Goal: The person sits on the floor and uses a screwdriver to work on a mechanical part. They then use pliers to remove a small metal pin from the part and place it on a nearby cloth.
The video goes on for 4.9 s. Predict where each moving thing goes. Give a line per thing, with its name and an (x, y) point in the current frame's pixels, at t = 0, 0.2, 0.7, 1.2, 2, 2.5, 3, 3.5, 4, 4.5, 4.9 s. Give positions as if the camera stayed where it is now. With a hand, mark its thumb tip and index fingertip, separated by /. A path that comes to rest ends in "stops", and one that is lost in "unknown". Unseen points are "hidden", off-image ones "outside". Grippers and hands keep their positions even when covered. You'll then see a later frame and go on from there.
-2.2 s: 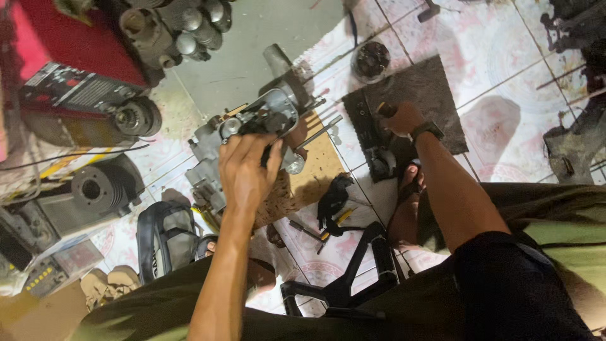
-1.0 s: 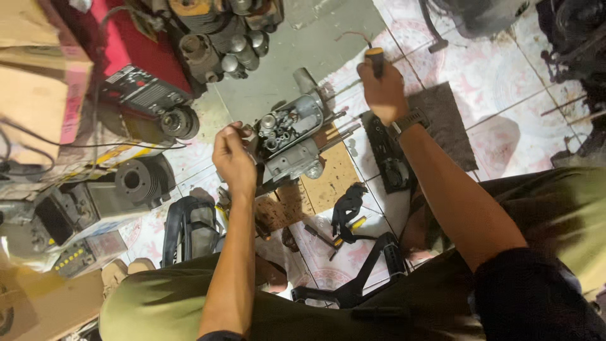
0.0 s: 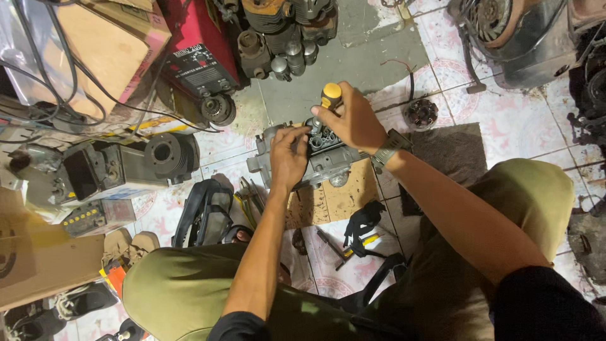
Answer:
yellow and black screwdriver: (329, 98) (329, 104) (327, 102) (320, 108) (316, 117) (314, 109) (320, 107) stops
right hand: (314, 110)/(331, 103) (312, 116)/(333, 102) (317, 119)/(316, 92) (314, 124)/(308, 98) (313, 125)/(307, 117) (309, 118)/(302, 87) (315, 114)/(311, 91) (313, 117)/(312, 98) (322, 116)/(308, 94) (310, 118)/(306, 103) (315, 115)/(308, 93)

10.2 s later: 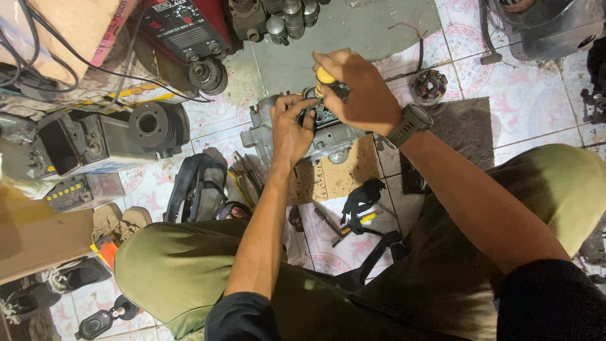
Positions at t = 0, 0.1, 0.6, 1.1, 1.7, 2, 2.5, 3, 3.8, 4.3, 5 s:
right hand: (324, 89)/(314, 55) (317, 93)/(309, 63) (321, 88)/(312, 60) (323, 89)/(314, 56) (328, 85)/(315, 52) (326, 86)/(317, 51) (316, 90)/(309, 66) (328, 85)/(314, 55) (329, 87)/(315, 52) (315, 92)/(307, 66) (315, 94)/(309, 63)

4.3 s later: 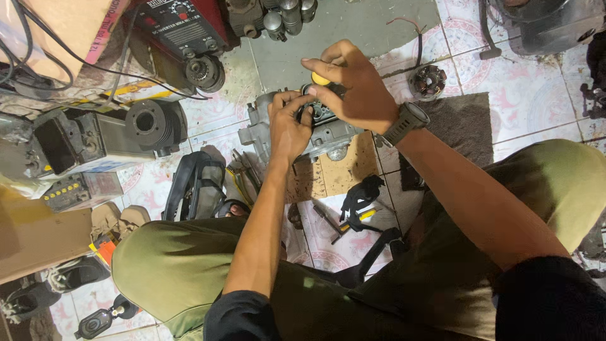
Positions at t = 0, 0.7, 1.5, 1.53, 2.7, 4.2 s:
yellow and black screwdriver: (322, 80) (322, 80) (324, 77) (324, 76) (328, 77) (342, 65)
right hand: (312, 88)/(304, 63) (312, 91)/(306, 60) (318, 88)/(309, 54) (320, 87)/(310, 51) (323, 86)/(312, 51) (337, 84)/(332, 39)

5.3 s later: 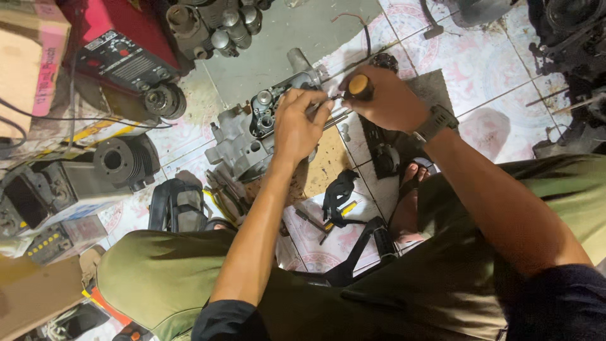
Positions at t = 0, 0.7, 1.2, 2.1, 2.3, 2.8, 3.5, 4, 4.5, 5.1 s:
yellow and black screwdriver: (358, 88) (390, 124) (391, 122) (293, 64) (277, 73) (269, 77) (263, 82) (260, 85) (258, 89) (260, 90)
left hand: (329, 106)/(326, 99) (314, 104)/(319, 99) (312, 102)/(319, 97) (225, 115)/(225, 102) (234, 123)/(236, 112) (244, 121)/(245, 109) (249, 129)/(260, 111) (249, 131)/(260, 111) (249, 132)/(260, 112) (248, 135)/(261, 111)
right hand: (347, 102)/(347, 88) (387, 129)/(395, 130) (389, 129)/(396, 128) (279, 62)/(288, 76) (261, 80)/(273, 85) (260, 95)/(264, 77) (252, 97)/(265, 77) (247, 96)/(256, 83) (249, 95)/(258, 85) (252, 96)/(261, 85)

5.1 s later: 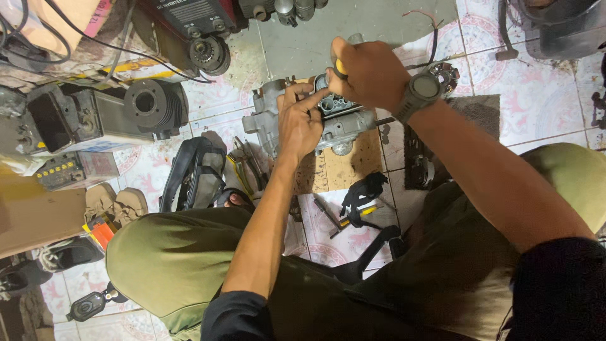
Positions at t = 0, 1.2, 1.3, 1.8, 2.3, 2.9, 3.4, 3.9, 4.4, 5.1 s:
right hand: (330, 73)/(343, 64) (336, 81)/(338, 58) (336, 82)/(335, 49) (337, 81)/(329, 45) (340, 79)/(330, 43) (342, 74)/(332, 40) (333, 77)/(333, 48) (340, 72)/(335, 39) (342, 76)/(335, 46) (335, 79)/(328, 54)

